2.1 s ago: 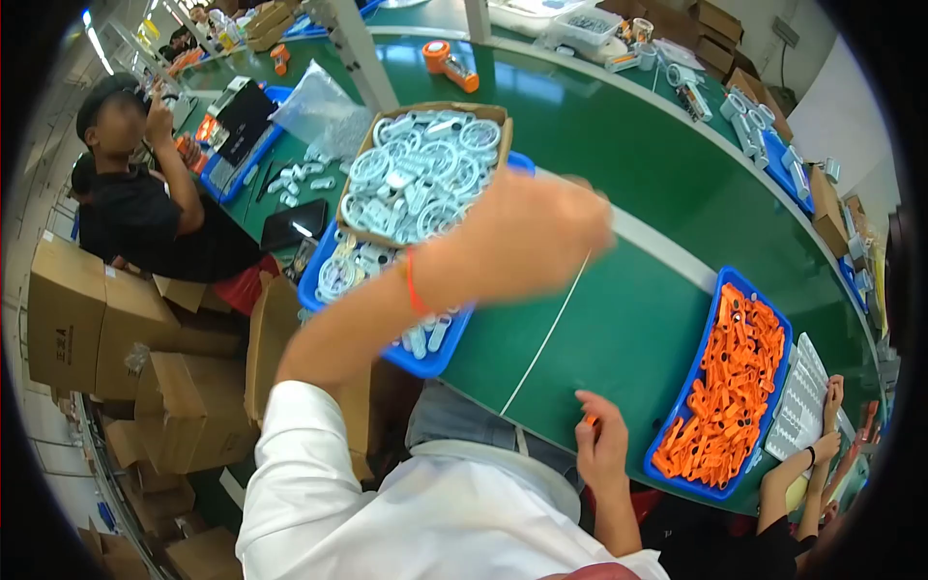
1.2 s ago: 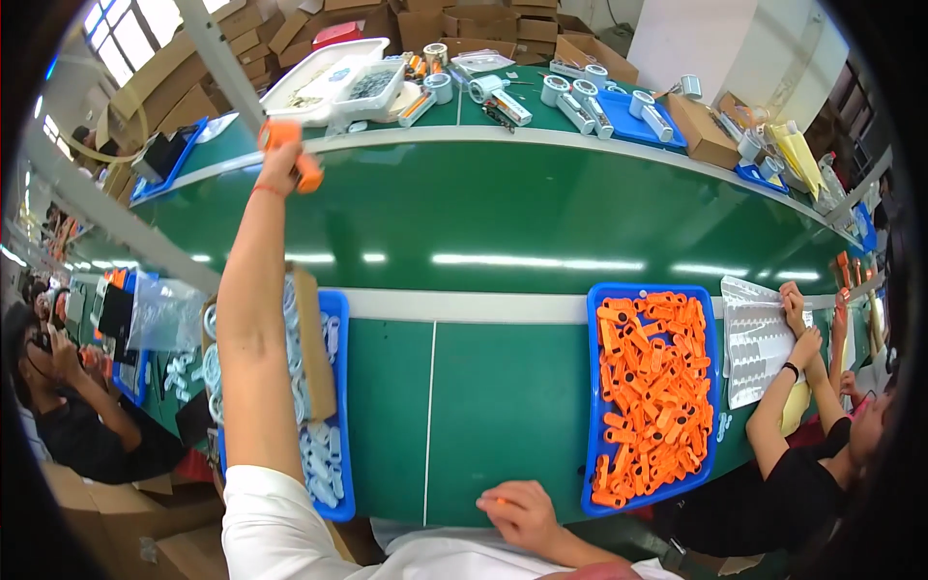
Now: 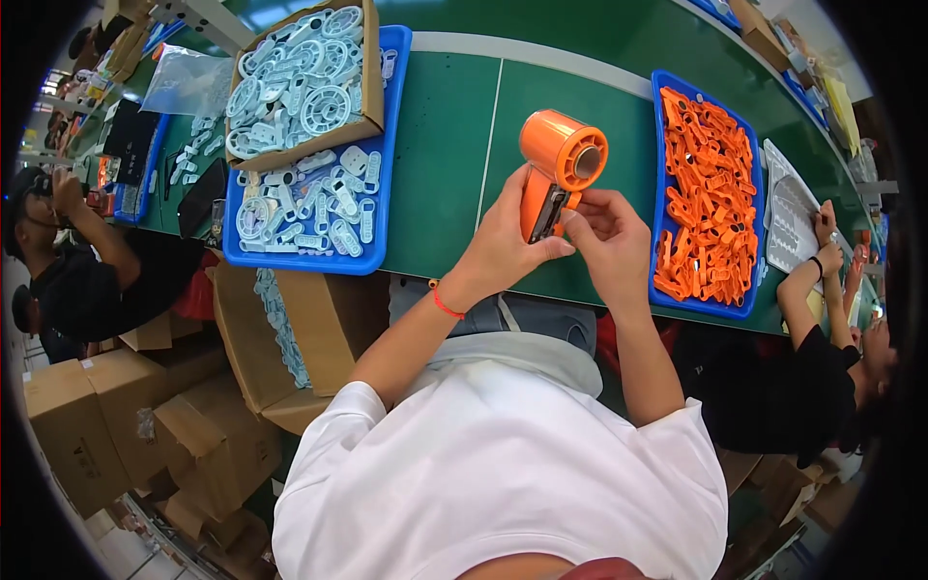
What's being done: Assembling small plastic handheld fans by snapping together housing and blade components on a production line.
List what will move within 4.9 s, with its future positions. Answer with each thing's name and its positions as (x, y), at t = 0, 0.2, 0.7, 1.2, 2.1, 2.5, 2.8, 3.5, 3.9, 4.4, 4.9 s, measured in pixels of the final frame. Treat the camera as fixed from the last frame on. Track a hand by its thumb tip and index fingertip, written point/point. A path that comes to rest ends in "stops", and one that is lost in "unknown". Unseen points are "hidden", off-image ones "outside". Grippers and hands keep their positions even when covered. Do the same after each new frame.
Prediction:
orange handheld fan: (555, 171) (554, 165) (557, 171) (554, 170) (625, 220) (587, 192) (538, 232) (535, 229) (539, 195) (522, 187) (518, 186)
small orange handle cover plate: (567, 212) (569, 208) (571, 217) (565, 214) hidden hidden (550, 247) (549, 227) (548, 214) (532, 210) (527, 204)
left hand: (581, 254)/(536, 164) (581, 248)/(532, 160) (573, 246)/(534, 167) (562, 232)/(533, 169) (518, 215)/(509, 170) (533, 253)/(545, 248) (545, 254)/(546, 206) (546, 259)/(548, 212) (549, 230)/(495, 160) (543, 224)/(494, 150) (538, 224)/(493, 151)
right hand: (568, 215)/(574, 194) (568, 212)/(574, 195) (571, 212)/(574, 203) (564, 207)/(572, 204) (582, 206)/(603, 187) (552, 211)/(561, 181) (563, 255)/(559, 200) (565, 256)/(554, 207) (545, 248)/(541, 207) (573, 225)/(572, 193) (569, 242)/(564, 235)

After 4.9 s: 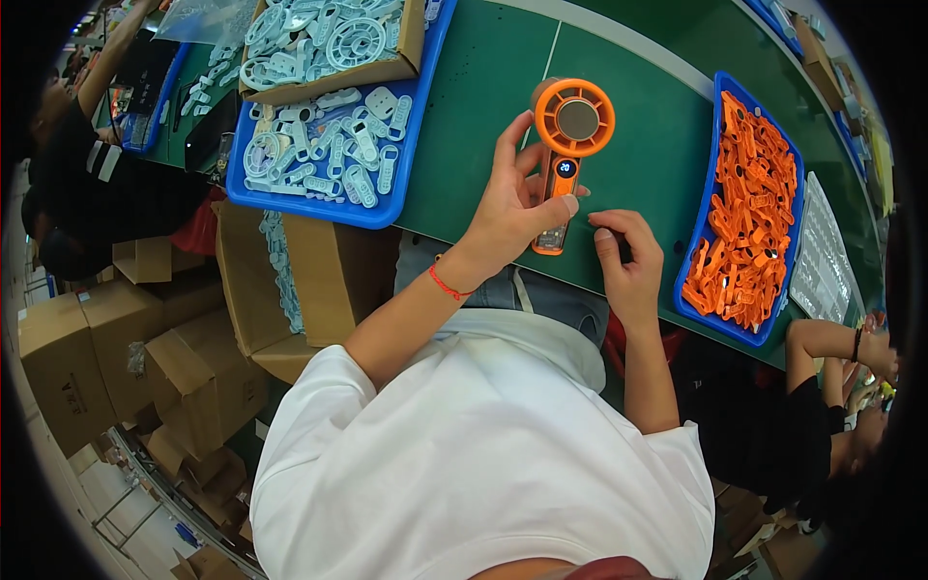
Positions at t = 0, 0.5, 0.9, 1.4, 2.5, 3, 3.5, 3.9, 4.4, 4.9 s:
orange handheld fan: (564, 159) (565, 162) (616, 34) outside outside stops
orange handheld fan: hidden hidden outside outside outside outside hidden (595, 129) (602, 147) (609, 155)
small orange handle cover plate: (564, 180) (561, 185) (611, 46) outside outside outside outside outside hidden hidden
small orange handle cover plate: hidden hidden hidden hidden hidden hidden (618, 236) (643, 229) (608, 195) (611, 204)
left hand: (575, 204)/(536, 115) (571, 210)/(535, 120) (651, 71)/(623, 39) outside outside outside unknown
right hand: (602, 229)/(597, 220) (600, 233)/(594, 223) (601, 236)/(593, 228) (592, 234)/(590, 222) (591, 253)/(586, 243) (583, 278)/(581, 266) (613, 244)/(611, 220) (651, 231)/(654, 194) (612, 198)/(617, 178) (616, 203)/(620, 186)

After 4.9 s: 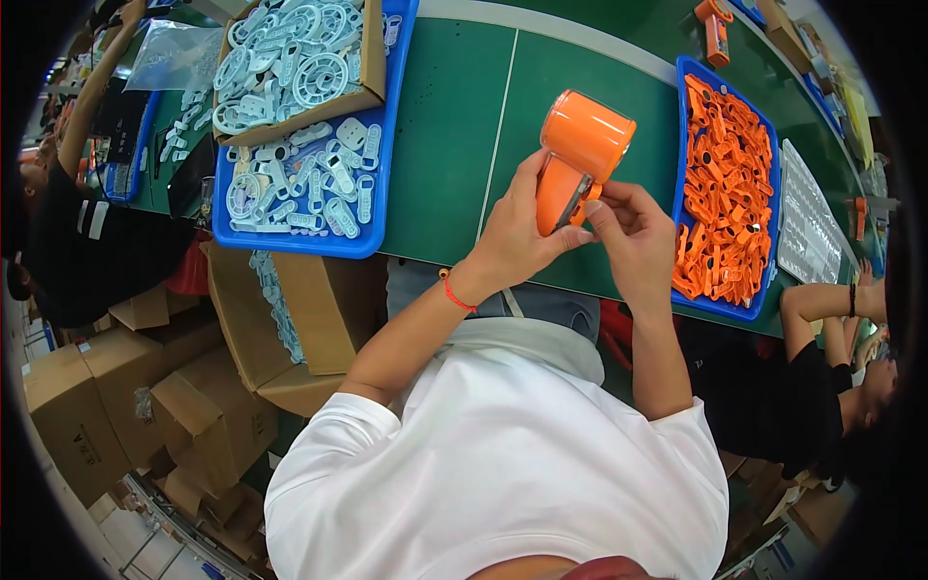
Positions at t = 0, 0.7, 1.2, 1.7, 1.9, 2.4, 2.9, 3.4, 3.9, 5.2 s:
orange handheld fan: (577, 158) (574, 161) (588, 175) (581, 168) (628, 192) (629, 199) (550, 196) (544, 201) (545, 202) (586, 170)
small orange handle cover plate: (586, 204) (584, 202) (589, 213) (577, 204) (575, 208) (570, 216) (565, 223) (568, 227) (568, 226) (585, 194)
left hand: (589, 240)/(547, 148) (583, 230)/(549, 155) (574, 235)/(559, 169) (579, 233)/(564, 161) (572, 235)/(536, 156) (550, 227)/(550, 217) (547, 220)/(559, 175) (549, 211)/(552, 180) (549, 215)/(560, 181) (566, 205)/(554, 152)
right hand: (590, 203)/(593, 186) (580, 203)/(588, 194) (590, 207)/(575, 162) (587, 194)/(560, 151) (587, 206)/(589, 150) (565, 201)/(576, 182) (568, 231)/(565, 173) (570, 227)/(569, 179) (570, 226)/(571, 181) (573, 201)/(572, 164)

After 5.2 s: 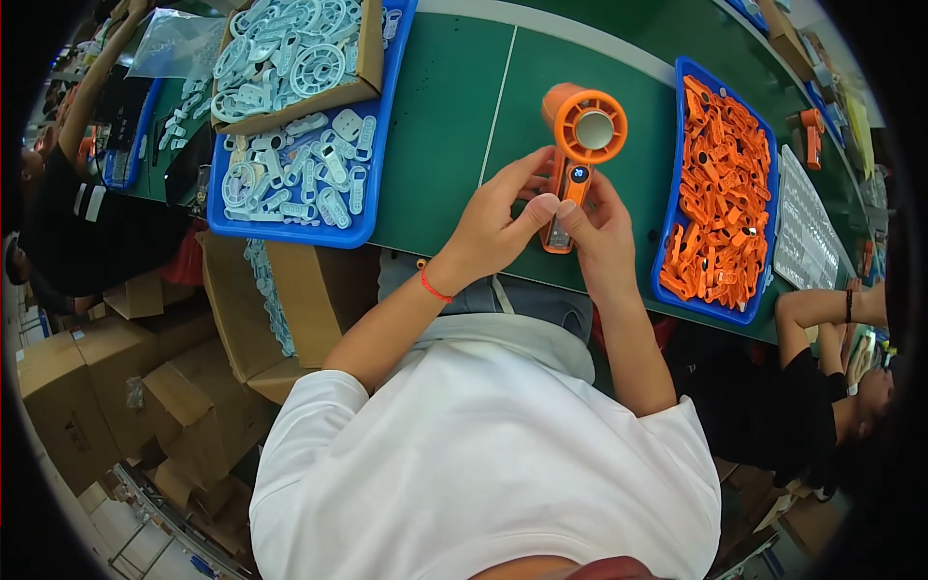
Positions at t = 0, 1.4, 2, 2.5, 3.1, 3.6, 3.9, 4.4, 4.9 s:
orange handheld fan: (577, 162) (564, 179) (565, 172) (540, 163) outside outside stops
small orange handle cover plate: (576, 187) (564, 200) (562, 203) (527, 187) outside outside stops
left hand: (558, 200)/(548, 148) (558, 211)/(549, 159) (552, 210)/(550, 146) (548, 210)/(542, 155) outside (578, 28)/(569, 31) (575, 79)/(572, 79) (589, 79)/(585, 77) (588, 75)/(584, 77)
right hand: (565, 196)/(567, 160) (559, 222)/(565, 173) (545, 225)/(573, 162) (529, 249)/(576, 163) (559, 242)/(555, 234) (559, 244)/(559, 233) (623, 234)/(615, 219) (690, 208)/(690, 189) (668, 170)/(673, 150)

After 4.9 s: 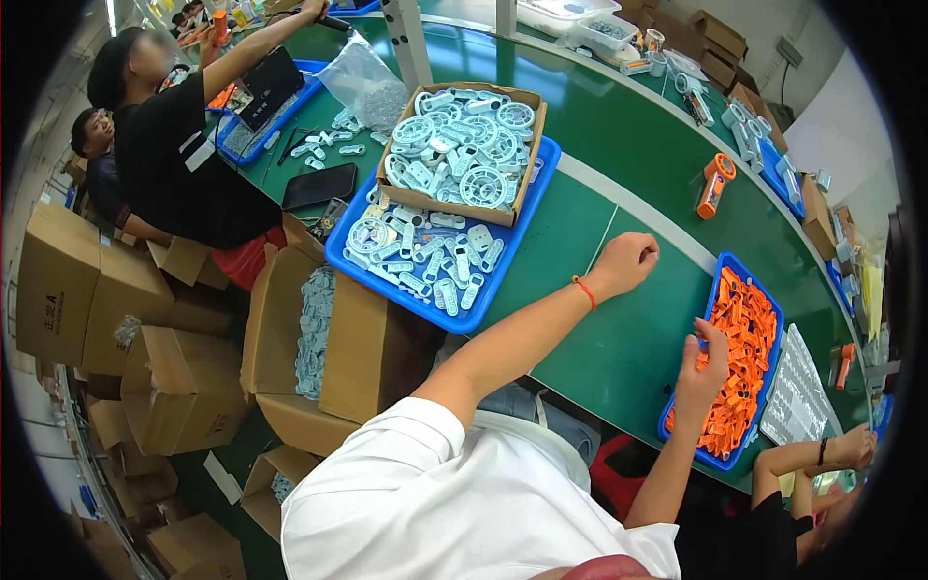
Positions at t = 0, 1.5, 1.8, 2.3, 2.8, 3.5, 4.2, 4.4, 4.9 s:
left hand: (654, 256)/(651, 256) (636, 233)/(643, 228) (639, 231)/(644, 229) (632, 227)/(631, 205) (631, 227)/(630, 204) (631, 231)/(634, 210) (630, 231)/(635, 214) (633, 232)/(638, 218) (626, 223)/(630, 213)
right hand: (692, 339)/(699, 325) (656, 222)/(652, 214) (660, 219)/(652, 211) (649, 226)/(649, 215) (651, 228)/(648, 217) (644, 226)/(639, 218) (643, 227)/(639, 218) (646, 230)/(641, 222) (637, 222)/(633, 214)

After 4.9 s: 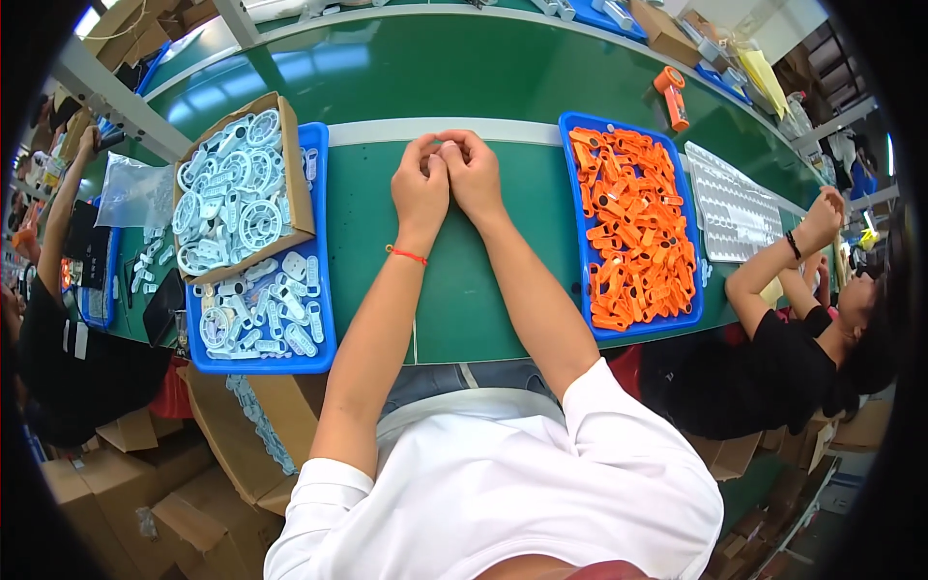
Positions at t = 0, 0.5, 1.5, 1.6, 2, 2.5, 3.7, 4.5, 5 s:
left hand: (434, 152)/(434, 138) (434, 154)/(433, 139) (449, 151)/(450, 140) (449, 152)/(447, 140) (437, 146)/(444, 141) (441, 142)/(450, 142) (441, 151)/(442, 150) (446, 151)/(446, 155) (449, 151)/(450, 156)
right hand: (447, 143)/(438, 138) (447, 142)/(438, 138) (465, 139)/(459, 136) (462, 138)/(455, 136) (462, 132)/(449, 139) (466, 133)/(453, 135) stops

